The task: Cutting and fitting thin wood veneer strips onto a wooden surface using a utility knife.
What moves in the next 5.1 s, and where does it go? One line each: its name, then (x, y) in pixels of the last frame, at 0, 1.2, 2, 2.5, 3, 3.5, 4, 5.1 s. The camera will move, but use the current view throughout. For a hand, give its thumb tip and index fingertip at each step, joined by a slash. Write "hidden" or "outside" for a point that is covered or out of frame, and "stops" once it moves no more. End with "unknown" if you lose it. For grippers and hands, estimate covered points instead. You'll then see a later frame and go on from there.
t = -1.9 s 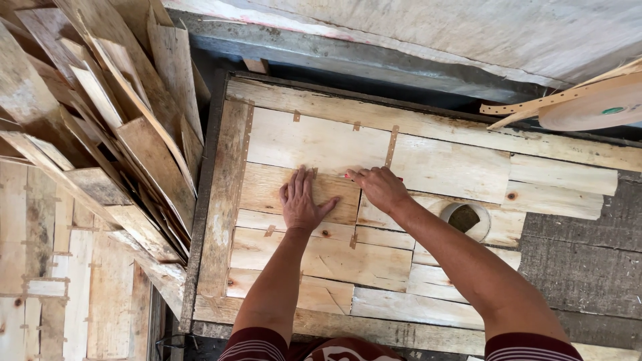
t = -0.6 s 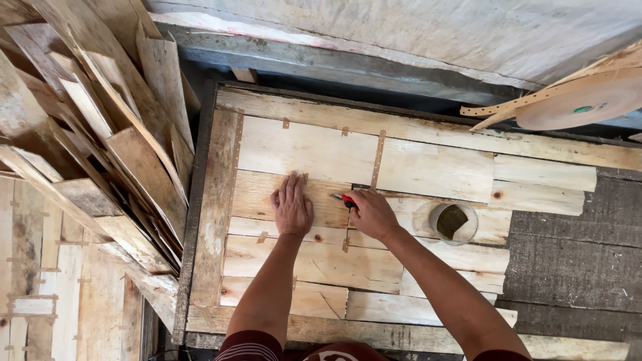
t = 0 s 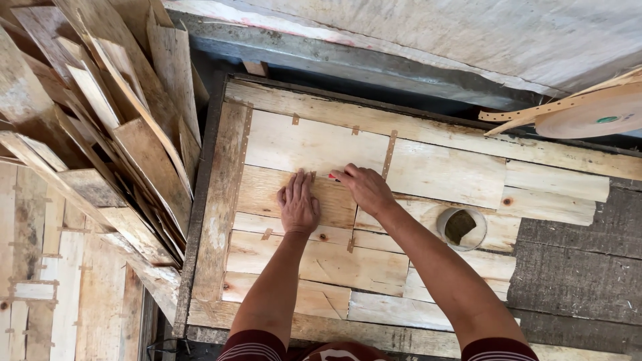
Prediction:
red utility knife: (334, 178) (337, 175) (336, 177) (336, 178) (335, 177) (334, 178) (335, 178) (355, 218)
right hand: (353, 181)/(334, 170) (348, 178)/(334, 168) (352, 180)/(333, 172) (360, 178)/(332, 173) (349, 180)/(332, 172) (353, 179)/(331, 173) (355, 178)/(336, 174) (343, 191)/(340, 186)

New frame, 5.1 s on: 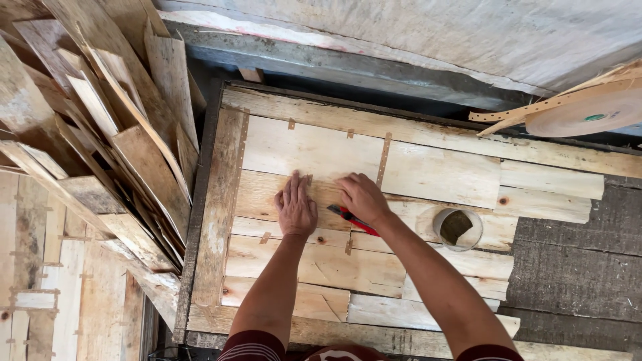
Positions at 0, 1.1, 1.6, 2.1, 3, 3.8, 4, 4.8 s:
thin veneer sliver: hidden (361, 167) (350, 175) (356, 173) hidden hidden hidden hidden
left hand: (310, 200)/(304, 176) (309, 202)/(302, 177) (310, 202)/(303, 176) (309, 202)/(303, 177) (309, 201)/(304, 177) (307, 203)/(304, 180) (306, 204)/(303, 181) (343, 230)/(355, 212)
right hand: (341, 194)/(339, 189) (362, 175)/(365, 173) (358, 181)/(353, 173) (355, 180)/(359, 174) (407, 138)/(408, 131) (395, 183)/(393, 173) (392, 186)/(393, 184) (359, 309)/(357, 298)

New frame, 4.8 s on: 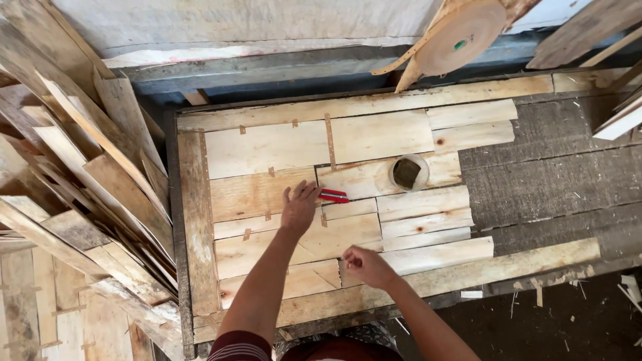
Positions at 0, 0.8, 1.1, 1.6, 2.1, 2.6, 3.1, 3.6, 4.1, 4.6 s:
red utility knife: (331, 196) (371, 212) (401, 207) (420, 209) stops
long strip of brown paper tape: hidden hidden hidden hidden hidden (419, 107) (422, 124) (420, 121) (408, 120) (437, 127)
large roll of brown paper tape: (460, 39) (460, 39) (460, 39) (460, 39) (460, 39) (437, 43) (435, 46) (431, 46) (445, 41) (466, 30)
left hand: (314, 206)/(319, 186) (359, 225)/(358, 210) (387, 219)/(387, 211) (414, 166)/(407, 169) (390, 125)/(386, 131) (396, 111)/(377, 109) (408, 68)/(398, 66) (413, 128)/(413, 117) (394, 85)/(381, 79) (385, 91)/(387, 87)
right hand: (348, 266)/(344, 258) (384, 245)/(381, 242) (413, 216)/(410, 214) (423, 152)/(420, 144) (401, 66)/(397, 44) (415, 137)/(409, 133) (419, 131)/(417, 127) (435, 122)/(426, 115) (419, 131)/(415, 136) (391, 79)/(393, 79)

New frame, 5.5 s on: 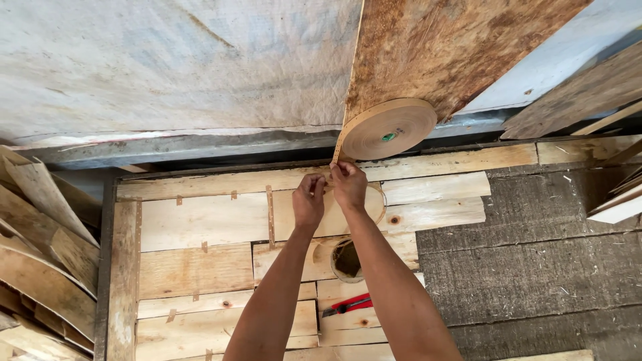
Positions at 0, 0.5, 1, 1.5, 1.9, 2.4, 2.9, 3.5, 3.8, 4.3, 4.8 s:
long strip of brown paper tape: (381, 206) (368, 203) (313, 249) (188, 303) (150, 327) (153, 304) (147, 304) (150, 298) stops
left hand: (323, 179)/(322, 178) (311, 211)/(309, 196) (277, 273)/(273, 260) (171, 307)/(154, 301) (268, 310)/(263, 290) (287, 315)/(286, 315) (270, 326)/(270, 324) (256, 324)/(258, 321) (251, 324)/(256, 318) (247, 319)/(253, 315) (224, 304)/(217, 278)
right hand: (332, 163)/(332, 165) (316, 220)/(314, 211) (365, 229)/(366, 229) (350, 260)/(350, 259) (300, 292)/(300, 281) (331, 294)/(335, 278) (286, 324)/(287, 311) (260, 325)/(264, 321) (255, 323)/(260, 320) (256, 312)/(260, 315) (278, 301)/(283, 291)

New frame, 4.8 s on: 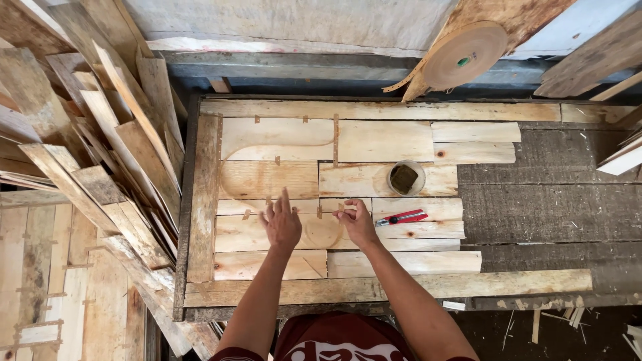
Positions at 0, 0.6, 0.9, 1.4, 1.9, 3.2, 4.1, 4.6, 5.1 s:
long strip of brown paper tape: (231, 196) (241, 216) stops
left hand: (293, 212)/(286, 190) (379, 217)/(380, 221) (392, 208)/(391, 213) (394, 208)/(393, 214) (400, 199)/(399, 206) (399, 191)/(398, 206) (398, 188)/(394, 200) stops
right hand: (340, 213)/(344, 205) (396, 193)/(398, 188) (396, 202)/(393, 203) (405, 194)/(405, 188) (417, 180)/(417, 183) (424, 174)/(426, 178) (409, 176)/(427, 169) (400, 186)/(422, 175) (400, 186)/(422, 179)

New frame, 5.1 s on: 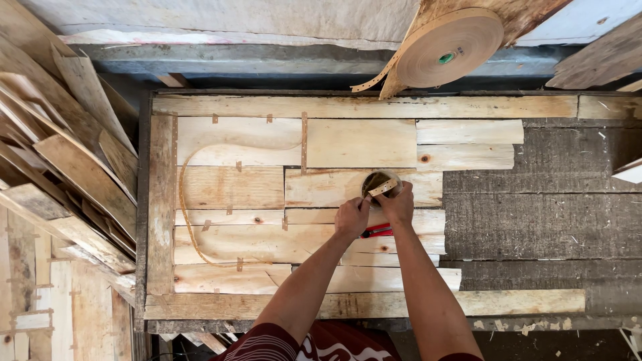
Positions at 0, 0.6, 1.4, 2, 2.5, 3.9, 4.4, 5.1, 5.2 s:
long strip of brown paper tape: (191, 233) (190, 233) (190, 232) (190, 233) (192, 235) (196, 238) (192, 241) (197, 249) (197, 249)
left hand: (369, 197)/(365, 209) (369, 199)/(366, 208) (369, 200)/(365, 208) (368, 204)/(365, 216) (331, 226)/(330, 241) (312, 239)/(312, 254) (310, 240)/(311, 253) (310, 254)/(314, 260) (309, 256)/(314, 260)
right hand: (373, 193)/(399, 185) (370, 191)/(398, 185) (369, 194)/(399, 184) (377, 192)/(397, 188) (376, 189)/(395, 189) (382, 188)/(393, 189) (399, 182)/(401, 181) (363, 177)/(368, 177) (352, 172)/(356, 171)

